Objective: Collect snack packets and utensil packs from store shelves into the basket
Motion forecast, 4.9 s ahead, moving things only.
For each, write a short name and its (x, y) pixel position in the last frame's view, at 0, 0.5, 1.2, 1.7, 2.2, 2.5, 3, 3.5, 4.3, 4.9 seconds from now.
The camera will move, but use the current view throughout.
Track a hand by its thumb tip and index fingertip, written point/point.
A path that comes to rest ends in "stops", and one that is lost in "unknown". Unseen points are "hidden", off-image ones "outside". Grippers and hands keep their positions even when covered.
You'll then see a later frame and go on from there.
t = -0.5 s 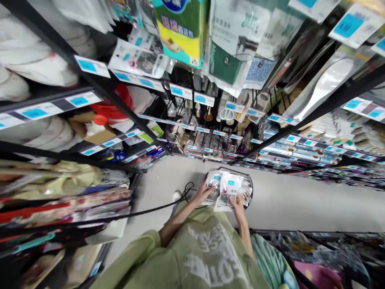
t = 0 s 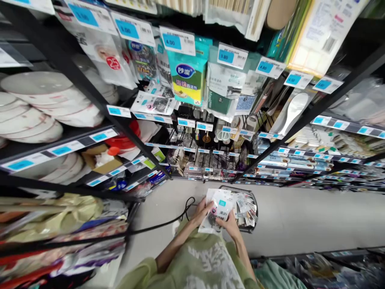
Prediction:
white steel scourer packet with teal label: (220, 210) (214, 215) (217, 220) (218, 221) stops
white steel scourer packet with teal label: (211, 212) (205, 222) hidden hidden hidden hidden hidden hidden hidden hidden
right hand: (216, 220)/(220, 207) (216, 217)/(219, 206) (223, 208)/(225, 209) stops

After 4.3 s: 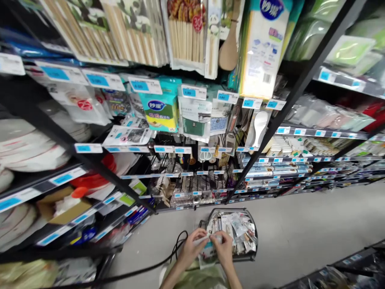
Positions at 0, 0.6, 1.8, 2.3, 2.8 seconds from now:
white steel scourer packet with teal label: (208, 250) (209, 248) (214, 255) (215, 253) (214, 250)
left hand: (208, 238)/(206, 235) (207, 239)/(204, 234) (215, 247)/(210, 243) (213, 248)/(213, 246) (209, 248)/(213, 242)
right hand: (211, 235)/(212, 238) (211, 235)/(210, 234) (217, 241)/(216, 242) (216, 241)/(216, 243) (214, 239)/(216, 241)

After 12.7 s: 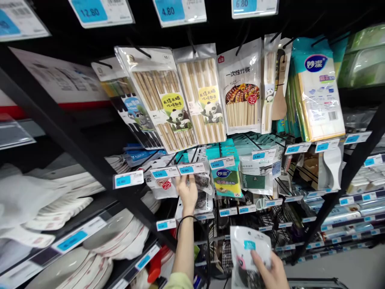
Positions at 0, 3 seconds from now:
left hand: (193, 172)/(193, 169) outside

